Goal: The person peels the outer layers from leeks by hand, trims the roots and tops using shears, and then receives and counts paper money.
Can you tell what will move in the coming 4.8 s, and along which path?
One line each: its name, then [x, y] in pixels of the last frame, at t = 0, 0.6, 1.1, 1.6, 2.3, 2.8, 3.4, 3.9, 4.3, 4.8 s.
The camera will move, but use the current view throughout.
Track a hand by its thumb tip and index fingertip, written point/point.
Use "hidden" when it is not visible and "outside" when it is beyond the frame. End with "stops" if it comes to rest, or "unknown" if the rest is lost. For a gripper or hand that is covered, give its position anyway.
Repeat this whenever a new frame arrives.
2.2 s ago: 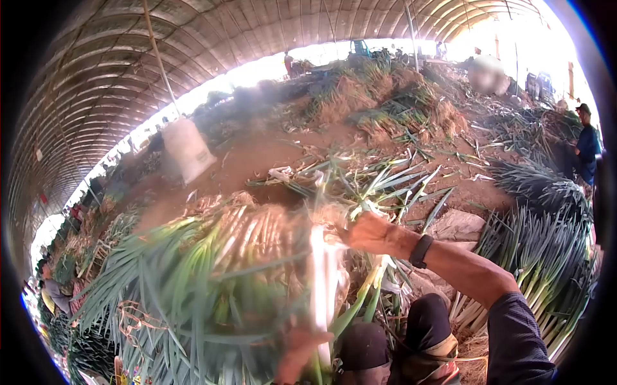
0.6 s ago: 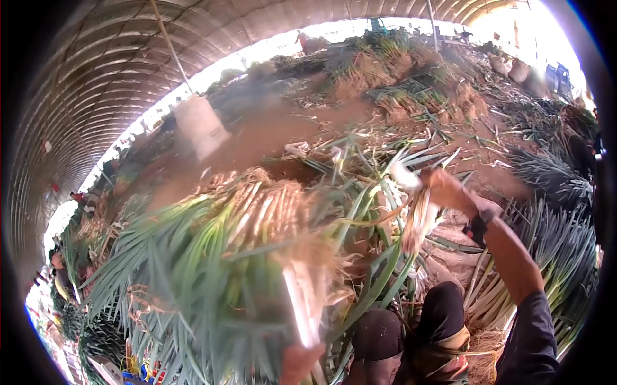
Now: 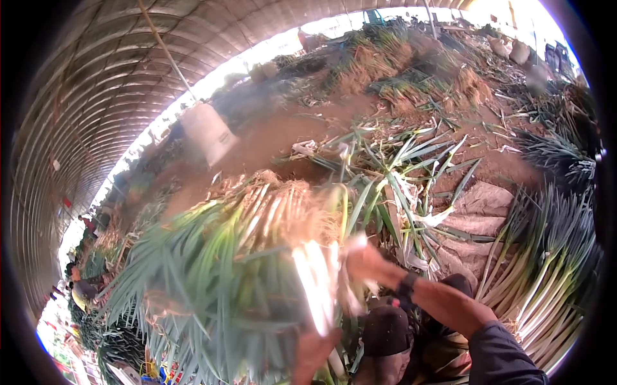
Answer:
bunch of white-stemmed leeks: [321, 313] [293, 332] [312, 329] [327, 343] [285, 350] [297, 335] [323, 323] [303, 323] [254, 309] [229, 288]
handful of peeled leek leaves: [353, 274] [377, 258] [355, 265] [395, 202] [398, 157] [351, 155] [385, 202] stops
left hand: [334, 332]/[320, 319] [311, 350]/[310, 341] [323, 351]/[320, 341] [310, 380]/[319, 367] [295, 366]/[301, 356] [310, 346]/[301, 350] [335, 343]/[315, 325] [313, 343]/[307, 328] [270, 314]/[270, 307] [222, 268]/[222, 267]
right hand: [348, 257]/[349, 262] [380, 235]/[377, 235] [332, 256]/[329, 257] [391, 162]/[393, 161] [419, 104]/[416, 98] [337, 102]/[327, 91] [324, 236]/[313, 232] [398, 185]/[386, 176] [345, 320]/[326, 298] [328, 347]/[322, 327]

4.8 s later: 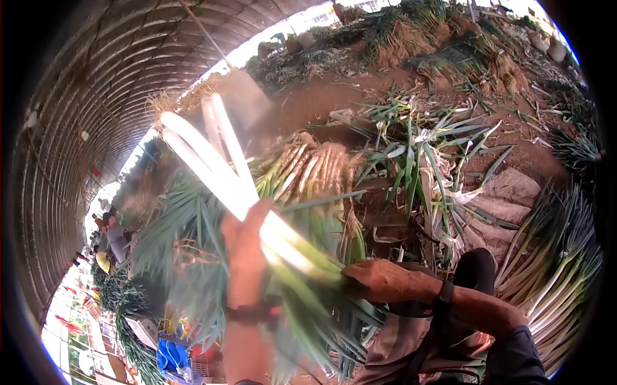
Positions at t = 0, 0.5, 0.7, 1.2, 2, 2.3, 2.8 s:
bunch of white-stemmed leeks: [265, 226] [266, 212] [260, 209] [315, 194] [494, 149] hidden [573, 310]
left hand: [262, 204]/[262, 205] [272, 196]/[253, 186] [256, 191]/[242, 184] [329, 194]/[320, 174] [327, 246]/[329, 242] [340, 225]/[330, 218] [366, 248]/[357, 241]
right hand: [353, 298]/[349, 277] [340, 280]/[340, 266] [357, 273]/[359, 267] [364, 173]/[314, 170] [547, 97]/[539, 88] unknown

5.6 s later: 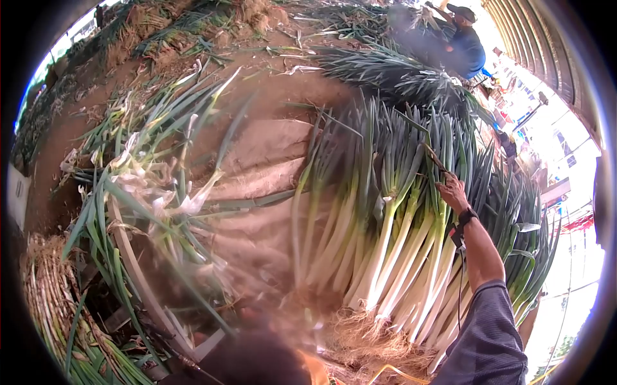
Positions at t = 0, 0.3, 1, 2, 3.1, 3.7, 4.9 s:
single long leek: hidden hidden hidden [104, 362] [132, 352] stops
dark metal shears: hidden hidden hidden [162, 363] outside outside [127, 384]

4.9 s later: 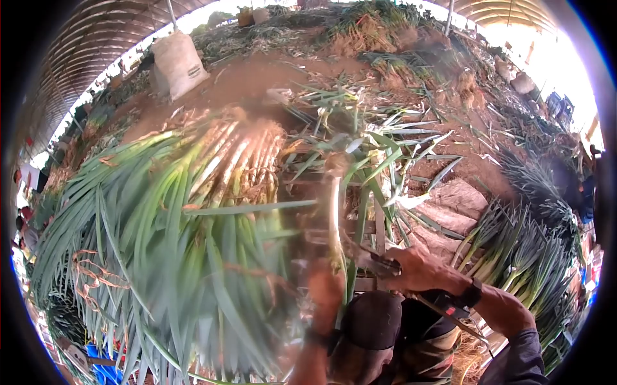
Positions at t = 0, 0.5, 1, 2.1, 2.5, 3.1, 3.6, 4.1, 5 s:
single long leek: [335, 255] [335, 253] [329, 254] [327, 250] [319, 247] [308, 249] [328, 257] [352, 280] [318, 248]
dark metal shears: [378, 261] [373, 282] [377, 276] [352, 220] [372, 264] [361, 256] hidden hidden hidden
left hand: [341, 271]/[325, 263] [341, 269]/[323, 263] [333, 264]/[316, 257] [333, 260]/[319, 258] [329, 256]/[315, 249] [301, 254]/[306, 251] [312, 271]/[314, 265] [296, 260]/[293, 255] [310, 277]/[319, 269]
right hand: [383, 284]/[386, 266] [385, 306]/[384, 285] [384, 300]/[386, 276] [357, 242]/[366, 225] [379, 282]/[377, 259] [363, 269]/[361, 254] [328, 247]/[333, 244] [351, 267]/[341, 260] [358, 246]/[369, 207]

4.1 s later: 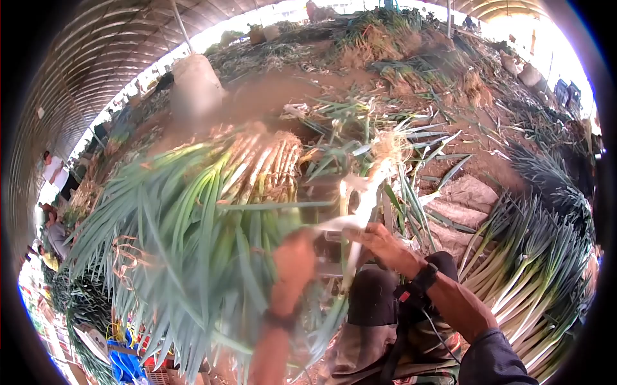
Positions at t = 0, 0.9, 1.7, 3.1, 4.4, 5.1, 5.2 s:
single long leek: [355, 250] [330, 233] [331, 271] [304, 294] [363, 225] [569, 201] [575, 230]
left hand: [309, 237]/[307, 234] [324, 259]/[331, 253] [327, 297]/[341, 305] [298, 321]/[309, 315] [359, 266]/[342, 243] [321, 272]/[319, 259] [326, 274]/[322, 259]
right hand: [352, 237]/[345, 236] [356, 220]/[363, 189] [355, 153]/[351, 158] [380, 117]/[381, 108] [388, 160]/[384, 155] [579, 244]/[582, 241] [567, 273]/[570, 273]

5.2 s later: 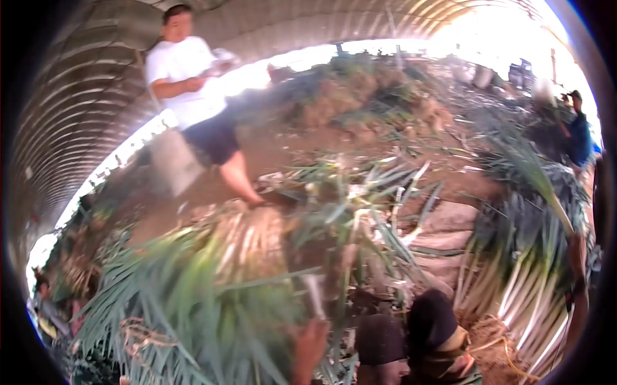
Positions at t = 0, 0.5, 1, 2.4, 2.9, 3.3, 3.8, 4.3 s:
paper banknotes: hidden [247, 116] [262, 173] [364, 292] [361, 300] [363, 300] [352, 308] [361, 308]
left hand: [326, 331]/[320, 319] [354, 312]/[355, 308] [253, 197]/[261, 189] [355, 311]/[353, 304] [347, 321]/[346, 316] [348, 322]/[336, 315] [351, 325]/[335, 318] [339, 328]/[329, 322]
right hand: [562, 247]/[565, 245] [489, 271]/[495, 274] [404, 312]/[402, 297] [383, 305]/[373, 291] [389, 303]/[380, 299] [392, 305]/[384, 299] [380, 319]/[377, 309] [384, 307]/[381, 297]

